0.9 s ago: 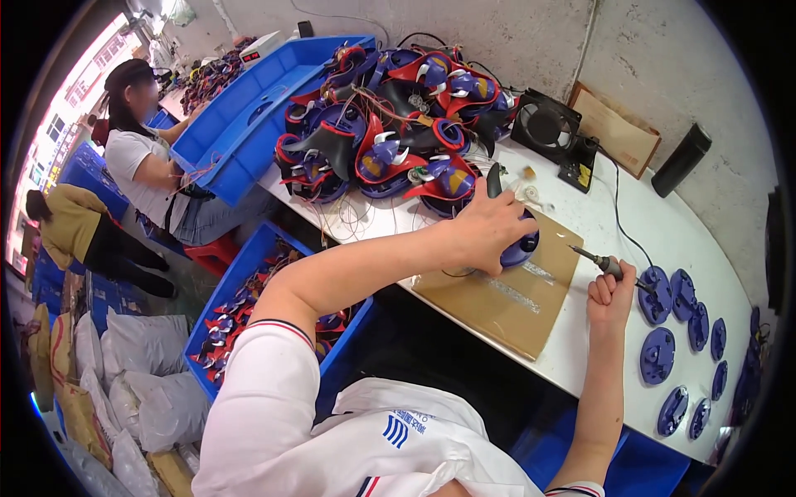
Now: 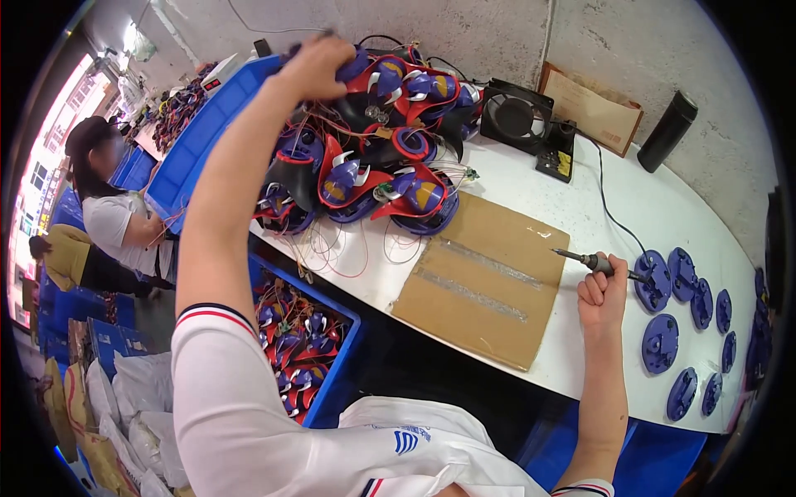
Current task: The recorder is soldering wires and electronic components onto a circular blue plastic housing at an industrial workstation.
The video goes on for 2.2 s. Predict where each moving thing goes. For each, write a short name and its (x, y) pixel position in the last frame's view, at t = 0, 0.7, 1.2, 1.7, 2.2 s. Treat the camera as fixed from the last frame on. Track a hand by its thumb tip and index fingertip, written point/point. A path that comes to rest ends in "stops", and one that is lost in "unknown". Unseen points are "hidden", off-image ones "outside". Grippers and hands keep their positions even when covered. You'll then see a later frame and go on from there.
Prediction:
blue, red and black toy assembly: (330, 65) (327, 73) (307, 88) stops
blue, red and black toy assembly: (419, 198) (419, 198) (419, 198) (415, 182) (403, 178)
blue, red and black toy assembly: (348, 181) (348, 181) (348, 181) (337, 179) (325, 176)
left hand: (340, 86)/(344, 63) (361, 74)/(336, 51) (404, 100)/(411, 45) (434, 209)/(438, 163) (424, 205)/(414, 151)

